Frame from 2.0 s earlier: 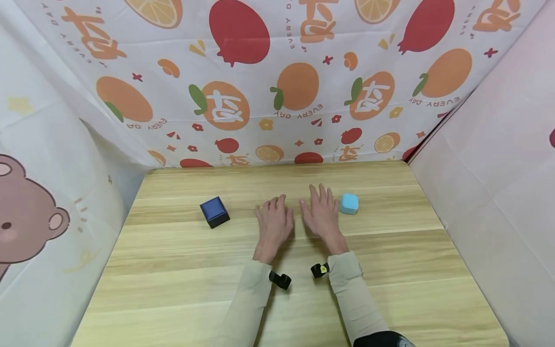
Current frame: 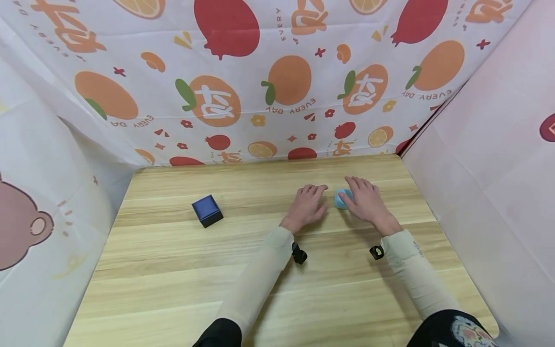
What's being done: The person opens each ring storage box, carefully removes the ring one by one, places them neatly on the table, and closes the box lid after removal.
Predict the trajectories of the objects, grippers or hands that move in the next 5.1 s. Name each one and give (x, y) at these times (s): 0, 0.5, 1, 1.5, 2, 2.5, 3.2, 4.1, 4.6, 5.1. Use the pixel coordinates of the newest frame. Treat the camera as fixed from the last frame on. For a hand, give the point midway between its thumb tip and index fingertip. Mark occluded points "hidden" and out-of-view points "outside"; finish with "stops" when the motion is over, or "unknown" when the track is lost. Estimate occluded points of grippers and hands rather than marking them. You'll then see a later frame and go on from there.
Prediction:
left hand: (313, 196) (321, 195) (323, 194) (327, 194) (327, 195) (325, 196) stops
right hand: (329, 186) (332, 190) (333, 194) (333, 195) (332, 195) (331, 195) (330, 200) stops

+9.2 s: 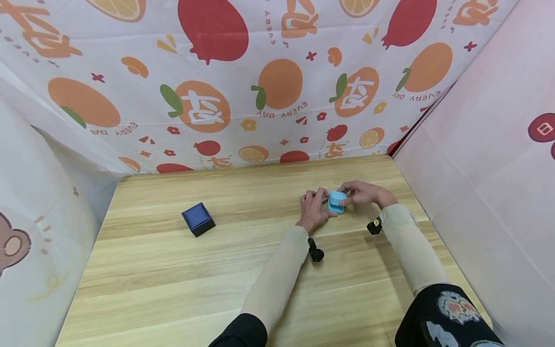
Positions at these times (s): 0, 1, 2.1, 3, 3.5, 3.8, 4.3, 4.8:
right hand: (324, 200) (325, 198) (326, 195) (327, 190) (326, 189) (327, 188) (330, 184) (331, 183)

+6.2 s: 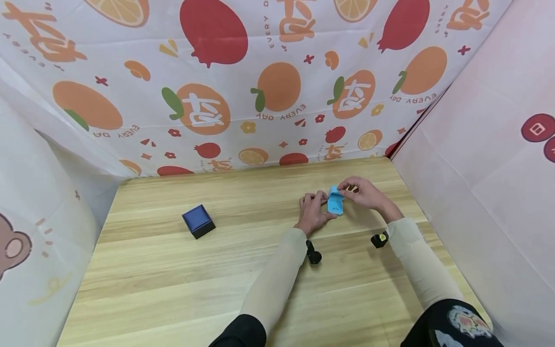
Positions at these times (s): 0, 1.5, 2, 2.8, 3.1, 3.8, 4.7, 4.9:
right hand: (325, 192) (325, 211) stops

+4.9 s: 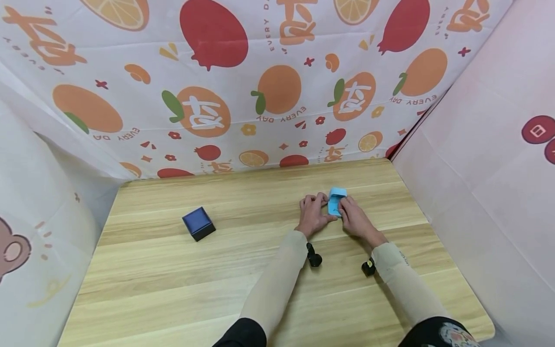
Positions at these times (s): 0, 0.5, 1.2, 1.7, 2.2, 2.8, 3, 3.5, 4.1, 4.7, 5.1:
small metal ring: (337, 209) (338, 208) (340, 205) (343, 202) (343, 203) (345, 211) (345, 214) (344, 220) (342, 228) stops
right hand: (326, 211) (326, 211) (329, 206) (332, 203) (333, 204) (334, 212) (334, 214) (333, 222) (331, 228) stops

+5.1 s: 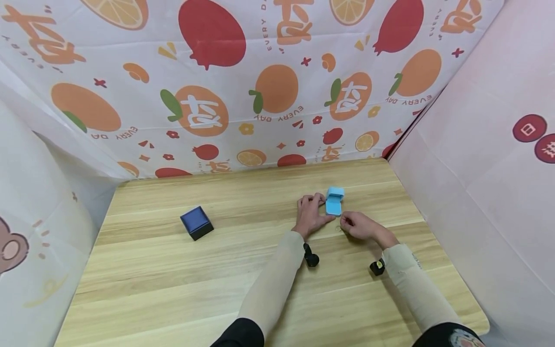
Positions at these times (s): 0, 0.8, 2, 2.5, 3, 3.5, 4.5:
left hand: (316, 210) (315, 209) (306, 212) (280, 188) (239, 182) (197, 190) (156, 212)
right hand: (328, 226) (331, 225) (338, 207) (330, 183) (303, 173) (274, 181) (233, 190)

